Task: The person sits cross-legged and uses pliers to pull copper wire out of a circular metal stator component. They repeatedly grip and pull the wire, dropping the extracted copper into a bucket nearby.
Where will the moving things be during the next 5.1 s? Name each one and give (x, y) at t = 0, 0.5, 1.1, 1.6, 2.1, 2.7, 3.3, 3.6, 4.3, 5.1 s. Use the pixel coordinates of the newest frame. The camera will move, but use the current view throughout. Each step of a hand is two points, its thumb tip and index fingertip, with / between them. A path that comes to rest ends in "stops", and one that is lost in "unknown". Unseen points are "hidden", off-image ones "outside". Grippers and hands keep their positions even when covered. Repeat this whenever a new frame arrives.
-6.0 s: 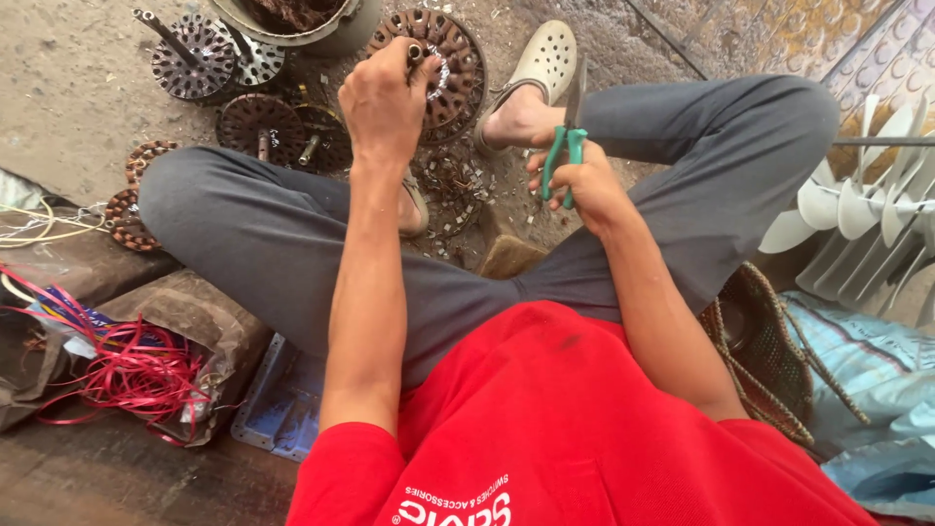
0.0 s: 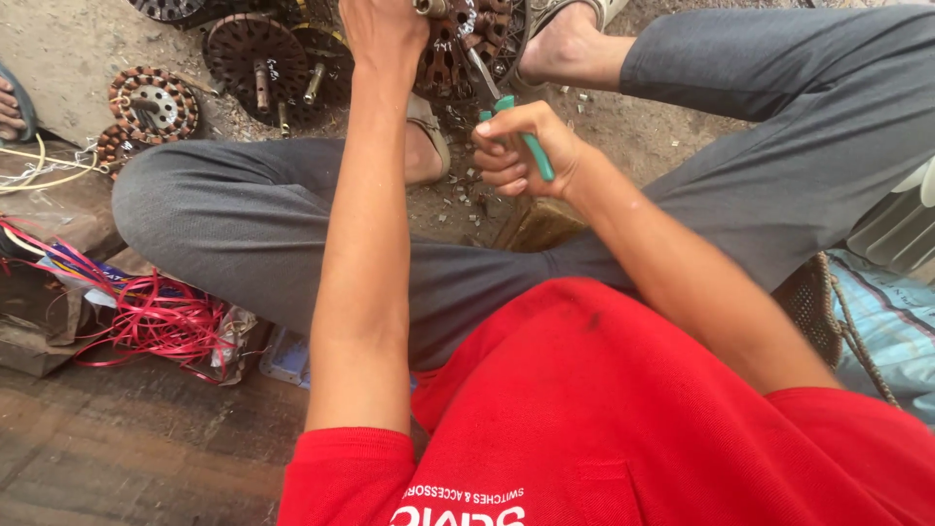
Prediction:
green-handled long-nose pliers: (497, 99) (549, 142) (579, 122) (572, 180) (589, 181) (534, 84) (519, 81) (525, 73) (533, 62) (522, 96)
round rusty slotted stator: hidden hidden (447, 10) (447, 10) (447, 10) (447, 10) (447, 28) (449, 30) stops
small tuft of copper wire: hidden hidden outside (495, 148) hidden hidden hidden hidden hidden hidden
right hand: (485, 122)/(511, 146) (546, 169)/(555, 162) (573, 190)/(541, 170) (587, 246)/(525, 214) (605, 246)/(537, 206) (549, 140)/(525, 109) (522, 97)/(529, 65) (519, 89)/(516, 58) (535, 98)/(531, 71) (529, 164)/(532, 111)

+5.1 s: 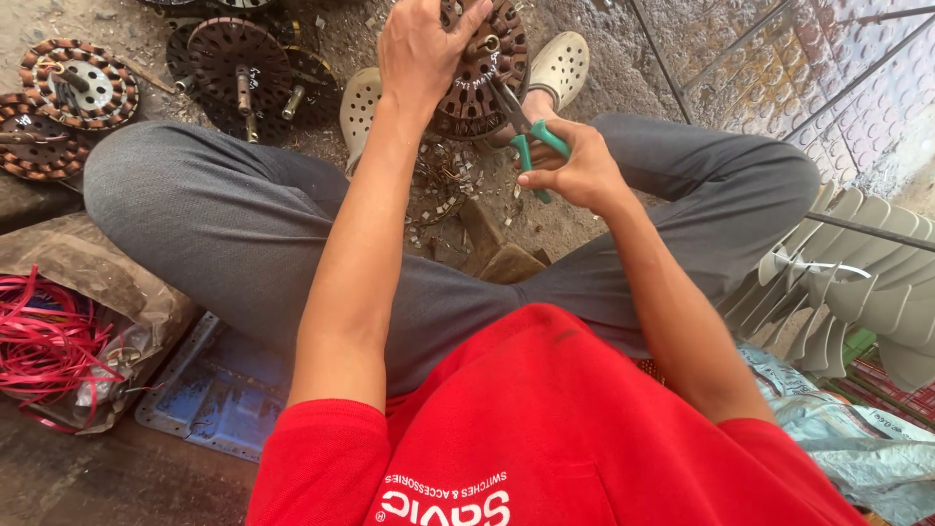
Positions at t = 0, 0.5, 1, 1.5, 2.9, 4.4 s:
green-handled long-nose pliers: (523, 127) (513, 134) (514, 116) (530, 131) (536, 131) (517, 179)
round rusty slotted stator: (473, 67) (465, 62) (465, 60) (470, 62) (466, 69) (488, 81)
left hand: (485, 8)/outside (491, 18)/outside (495, 6)/outside outside outside/(438, 17) (522, 69)/(492, 98)
right hand: (520, 182)/(526, 142) (533, 174)/(517, 125) (549, 168)/(482, 107) (551, 159)/(540, 163) (539, 161)/(557, 142) (538, 242)/(498, 203)

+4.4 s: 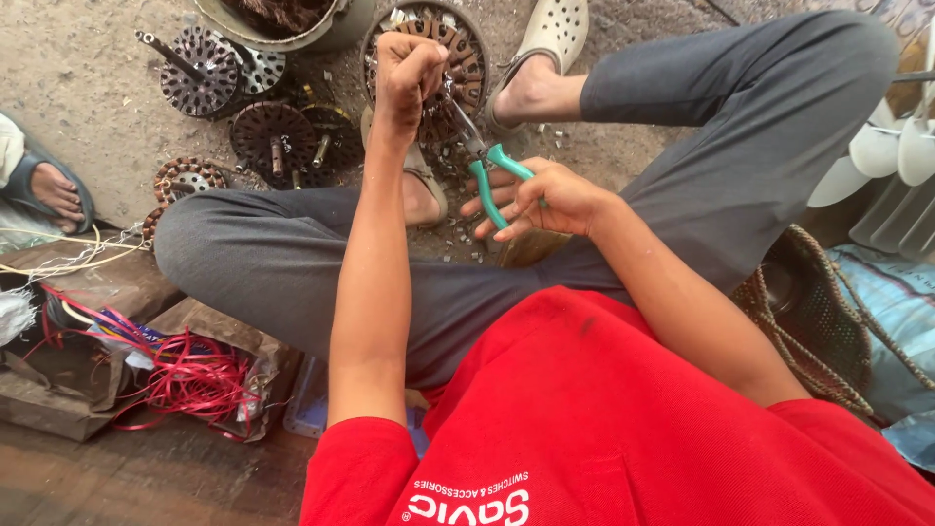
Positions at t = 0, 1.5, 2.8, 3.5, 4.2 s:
green-handled long-nose pliers: (481, 152) (483, 145) (486, 132) (476, 149) (477, 142)
right hand: (519, 206)/(477, 180) (488, 164)/(486, 168) (494, 145)/(484, 109) (479, 167)/(480, 120) (480, 166)/(477, 133)

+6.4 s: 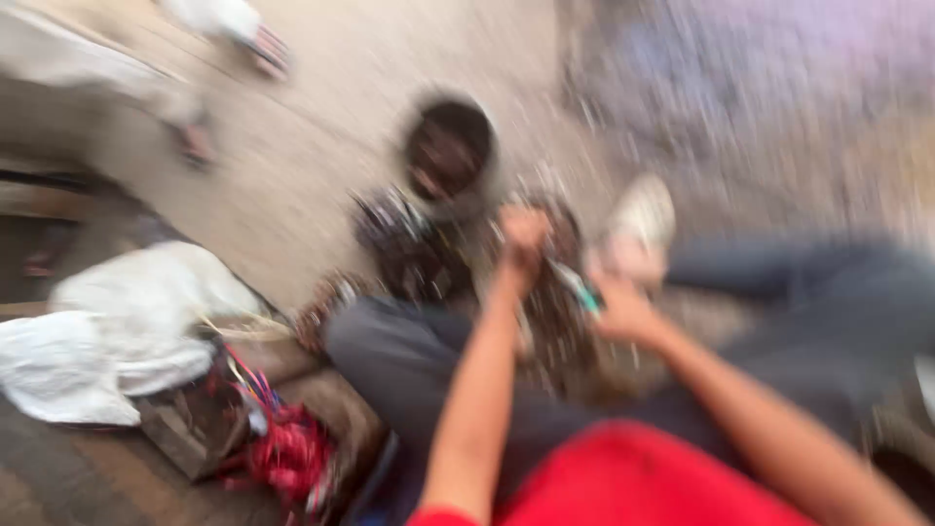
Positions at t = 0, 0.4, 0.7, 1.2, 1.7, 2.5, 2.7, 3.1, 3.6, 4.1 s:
green-handled long-nose pliers: (580, 291) (577, 278) (575, 269) (570, 251) (554, 257) (548, 275) (546, 278) (553, 280) (549, 264) (553, 268)
round rusty slotted stator: (538, 234) (556, 281) (567, 253) (482, 226) stops
dark clump of copper wire: hidden hidden hidden hidden (498, 240) (506, 252) (509, 251) (512, 257) stops
left hand: (530, 257)/(528, 262) (585, 243)/(571, 262) (577, 193)/(573, 203) (481, 221)/(477, 215) (509, 237)/(492, 224) (512, 242)/(508, 244) (515, 242)/(511, 244) (518, 247)/(516, 251) (525, 252)/(518, 256) (526, 254)/(517, 259)

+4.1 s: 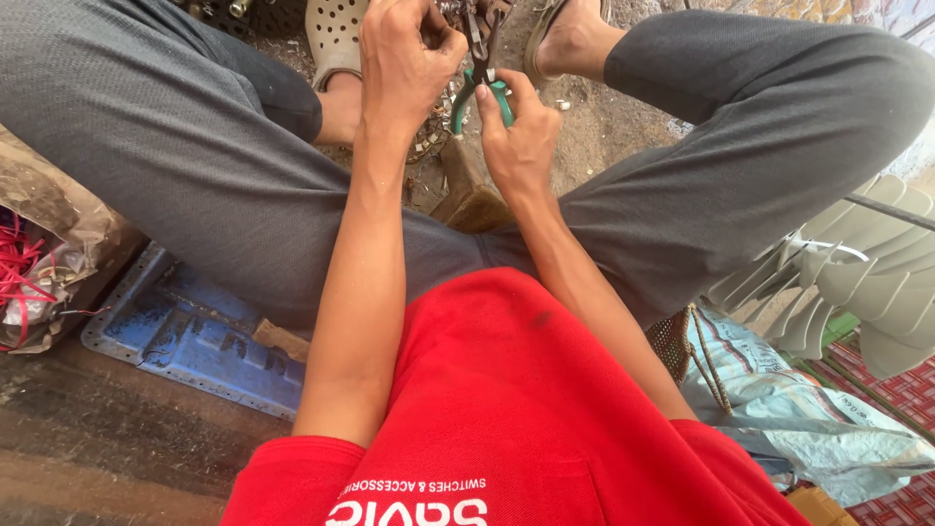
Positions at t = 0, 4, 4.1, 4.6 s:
green-handled long-nose pliers: (481, 70) (496, 95) (496, 91) (532, 105)
dark clump of copper wire: (432, 32) (443, 30) (443, 30) (452, 36)
left hand: (448, 27)/(432, 32) (475, 14)/(449, 17) (473, 15)/(450, 16) (477, 38)/(469, 23)
right hand: (483, 88)/(496, 72) (487, 116)/(480, 115) (488, 114)/(480, 111) (540, 159)/(556, 80)

